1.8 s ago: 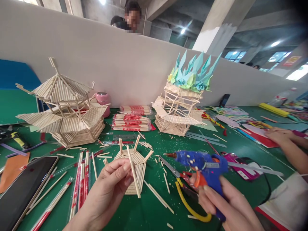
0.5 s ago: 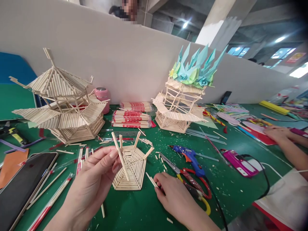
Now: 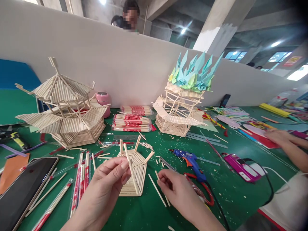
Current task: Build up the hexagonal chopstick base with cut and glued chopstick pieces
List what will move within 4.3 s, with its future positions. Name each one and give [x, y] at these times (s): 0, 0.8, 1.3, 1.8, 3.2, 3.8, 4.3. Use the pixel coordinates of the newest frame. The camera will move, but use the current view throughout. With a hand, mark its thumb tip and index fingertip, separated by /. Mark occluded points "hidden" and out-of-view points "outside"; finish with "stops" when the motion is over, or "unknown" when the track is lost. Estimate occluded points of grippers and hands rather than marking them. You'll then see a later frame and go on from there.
cut wooden chopstick piece: [131, 169] [140, 178] stops
cut wooden chopstick piece: [163, 189] [146, 178] [144, 178] stops
left hand: [128, 161]/[128, 166] [143, 171]/[142, 178] [142, 172]/[141, 181] [142, 172]/[141, 180] [142, 172]/[141, 182] [142, 173]/[141, 181] [140, 172]/[141, 179]
right hand: [160, 180]/[160, 186] [146, 169]/[141, 173] [144, 167]/[140, 175] [143, 168]/[141, 178] [142, 168]/[144, 181] [141, 166]/[147, 177] [142, 160]/[146, 172]

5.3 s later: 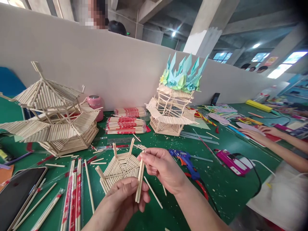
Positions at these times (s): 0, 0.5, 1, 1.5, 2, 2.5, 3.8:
cut wooden chopstick piece: [140, 180] [140, 178] [138, 175] [138, 175] [137, 176] [136, 174] [138, 172]
cut wooden chopstick piece: [141, 180] [142, 179] [140, 176] [140, 175] [139, 176] [138, 174] [140, 172]
left hand: [139, 178]/[147, 188] [136, 179]/[144, 196] [136, 177]/[144, 189] [140, 178]/[143, 197] [140, 179]/[137, 200] [139, 178]/[134, 201] [137, 178]/[141, 197]
right hand: [140, 154]/[139, 163] [149, 160]/[136, 167] [144, 166]/[143, 172] [139, 166]/[141, 176] [138, 169]/[141, 178] [138, 168]/[140, 179] [139, 165]/[141, 176]

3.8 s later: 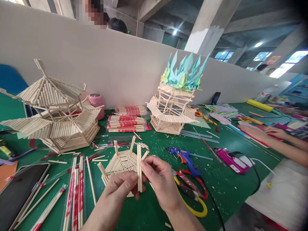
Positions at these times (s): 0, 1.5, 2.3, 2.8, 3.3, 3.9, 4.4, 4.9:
cut wooden chopstick piece: [139, 168] [147, 171] [137, 168] [133, 203] [127, 211] [117, 198] stops
cut wooden chopstick piece: [141, 168] [149, 172] [138, 170] [134, 204] [129, 212] [119, 198] stops
left hand: [139, 173]/[142, 191] [146, 183]/[147, 197] [123, 167]/[127, 169] [129, 185]/[132, 193] [130, 192]/[134, 207] [117, 187]/[119, 194] [116, 187]/[116, 199] [118, 186]/[119, 203]
right hand: [141, 161]/[142, 172] [153, 153]/[150, 160] [154, 158]/[153, 166] [143, 176]/[146, 184] [131, 181]/[132, 190] [187, 176]/[189, 173] [188, 180]/[189, 178] [188, 166]/[189, 160]

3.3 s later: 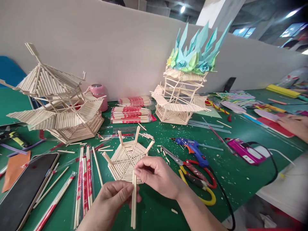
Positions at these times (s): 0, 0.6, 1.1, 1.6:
cut wooden chopstick piece: [133, 199] [123, 186] stops
cut wooden chopstick piece: [135, 200] [124, 186] stops
left hand: [136, 181]/[140, 195] [122, 176]/[125, 182] [121, 176]/[122, 186] [123, 175]/[125, 190]
right hand: [136, 170]/[137, 179] [195, 166]/[197, 163] [195, 170]/[197, 168] [196, 156]/[197, 151]

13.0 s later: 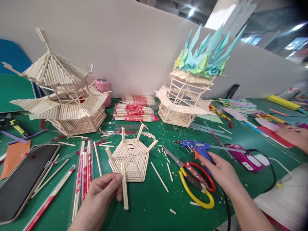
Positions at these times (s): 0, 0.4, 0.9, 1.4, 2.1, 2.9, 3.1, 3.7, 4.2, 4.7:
blue hot glue gun: [200, 151] [193, 152] stops
cut wooden chopstick piece: [124, 186] [123, 186] [122, 184] [121, 184] [121, 182] [120, 183] [122, 187] [124, 193] [122, 192] [126, 178]
cut wooden chopstick piece: [126, 186] [125, 186] [123, 184] [123, 183] [122, 182] [122, 184] [125, 187] [126, 193] [124, 192] [128, 178]
cut wooden chopstick piece: [160, 176] [160, 176] [154, 171] [126, 184] [121, 184] [120, 184] [121, 188] [123, 194] [121, 192] [125, 179]
left hand: [125, 173]/[122, 194] [125, 172]/[122, 194] [121, 173]/[122, 190] [123, 174]/[122, 194] [121, 180]/[124, 187] [121, 179]/[124, 186] [123, 176]/[122, 197] [126, 178]/[124, 199] [124, 175]/[125, 190] [128, 179]/[129, 195]
right hand: [200, 155]/[199, 155] [169, 168]/[169, 172] [165, 172]/[161, 176] [129, 180]/[131, 183] [125, 179]/[126, 187] [126, 178]/[127, 188] [128, 170]/[128, 175] [126, 164]/[119, 175] [123, 166]/[118, 176] [125, 159]/[132, 169]

